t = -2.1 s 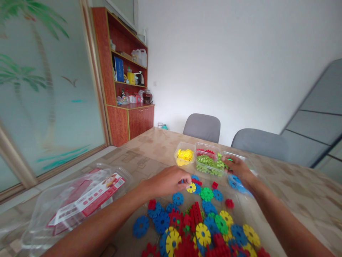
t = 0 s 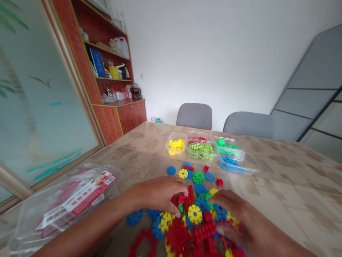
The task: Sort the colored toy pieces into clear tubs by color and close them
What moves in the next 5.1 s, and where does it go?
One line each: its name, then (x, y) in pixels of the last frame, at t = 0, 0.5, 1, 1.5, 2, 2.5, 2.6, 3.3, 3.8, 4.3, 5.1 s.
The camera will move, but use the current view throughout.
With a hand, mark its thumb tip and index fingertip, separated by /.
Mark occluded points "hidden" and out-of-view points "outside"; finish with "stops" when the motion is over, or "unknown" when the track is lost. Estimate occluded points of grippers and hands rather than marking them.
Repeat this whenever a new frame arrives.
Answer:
small bunch of red toy pieces: (176, 200) (178, 201) (179, 207) (180, 212) (185, 190) (191, 152) (192, 151) hidden hidden hidden hidden
bunch of red grid pieces: (204, 231) (206, 225) (201, 242) (202, 242) (205, 238) (219, 181) (219, 176) (201, 136) hidden hidden hidden
left hand: (179, 218)/(188, 202) (180, 206)/(184, 212) outside/(187, 231) (182, 226)/(184, 219) (189, 197)/(192, 197) (197, 156)/(199, 156) (198, 155)/(200, 154) unknown
right hand: (221, 227)/(208, 202) (213, 232)/(207, 231) outside/(193, 231) (208, 245)/(197, 234) (200, 247)/(208, 241) (218, 176)/(213, 178) (217, 170)/(214, 174) (206, 129)/(206, 129) (226, 202)/(217, 179) unknown

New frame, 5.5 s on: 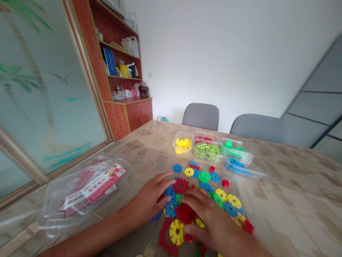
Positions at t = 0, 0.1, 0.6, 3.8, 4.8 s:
red spiky gear pieces: (185, 213) (185, 215) (198, 202) (229, 190) (215, 129)
bunch of red toy pieces: hidden hidden hidden (202, 241) (201, 125)
left hand: (168, 197)/(177, 184) (168, 200)/(175, 186) (171, 196)/(180, 184) outside (204, 124)/(202, 124)
right hand: (188, 225)/(181, 203) (187, 230)/(179, 215) (203, 193)/(195, 194) (219, 198)/(217, 197) (212, 126)/(212, 124)

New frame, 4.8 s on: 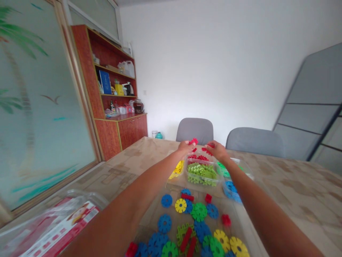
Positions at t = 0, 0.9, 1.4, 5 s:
red block and bar bunch: (226, 220) (226, 216) (255, 251) hidden
left hand: (196, 142)/(195, 142) (191, 230)/(199, 212) (187, 256)/(191, 253) (194, 149)/(194, 147)
right hand: (205, 143)/(206, 141) (225, 226)/(217, 217) outside unknown

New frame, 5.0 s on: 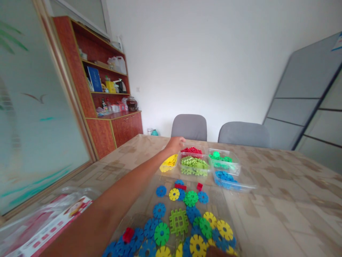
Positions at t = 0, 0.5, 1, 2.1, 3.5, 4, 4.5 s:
red block and bar bunch: hidden (215, 200) (207, 165) hidden hidden hidden hidden
green snowflake disc: (162, 233) (162, 233) (162, 233) (162, 233) (159, 220) (148, 208) (146, 208)
green snowflake disc: (205, 228) (205, 228) (205, 228) (205, 228) (204, 226) (204, 218) (190, 202)
left hand: (186, 143)/(187, 141) (164, 191)/(169, 193) (154, 217)/(163, 223) (153, 208)/(157, 210) (160, 227)/(161, 228) (149, 208)/(153, 211) (149, 215)/(151, 211)

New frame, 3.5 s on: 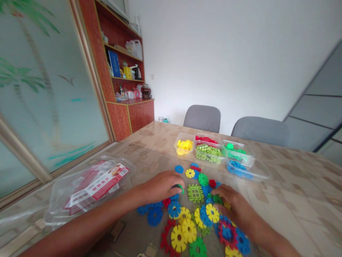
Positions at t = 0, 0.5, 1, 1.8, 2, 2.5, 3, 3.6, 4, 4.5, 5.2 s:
green snowflake disc: (180, 188) (170, 179) (168, 179) (173, 181) (174, 181) (174, 181) (174, 181) (175, 182) (179, 182) (187, 182) (204, 170)
green snowflake disc: (217, 199) (218, 193) (205, 180) (206, 176) (206, 176) (206, 175) (205, 175) (205, 174) (206, 174) (197, 180) (213, 168)
green snowflake disc: (203, 179) (203, 179) (202, 179) (203, 179) (203, 179) (202, 178) (201, 176) (201, 175) (201, 175) (193, 181) (209, 170)
left hand: (182, 192)/(182, 194) (172, 178)/(175, 181) (171, 184)/(172, 182) (174, 183)/(178, 184) (174, 186)/(179, 183) (175, 187)/(180, 182) (176, 187)/(180, 182) (175, 184)/(181, 182) (178, 183)/(183, 182) (187, 189)/(186, 180) (185, 183)/(185, 184)
right hand: (215, 203)/(209, 196) (216, 188)/(211, 186) (205, 183)/(203, 177) (207, 178)/(204, 180) (208, 179)/(203, 175) (207, 178)/(205, 176) (203, 179)/(203, 176) unknown

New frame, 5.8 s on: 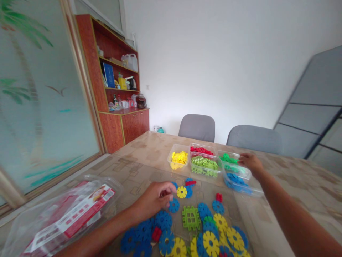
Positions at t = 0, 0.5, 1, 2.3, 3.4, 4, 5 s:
lime green square grid piece: (191, 218) (191, 218) (191, 218) (188, 224) (182, 222) (184, 217) (206, 158)
yellow snowflake disc: (211, 243) (211, 243) (203, 240) (193, 223) (193, 237) stops
left hand: (173, 198)/(175, 196) (164, 229)/(175, 203) (186, 251)/(193, 231) (188, 229)/(187, 219) (175, 219)/(177, 213) (176, 219)/(185, 209) (176, 201)/(183, 187)
right hand: (236, 153)/(236, 153) (239, 245)/(227, 216) (216, 229)/(202, 218) (220, 225)/(217, 230) (195, 220)/(194, 220) (190, 205)/(191, 209) (210, 158)/(207, 155)

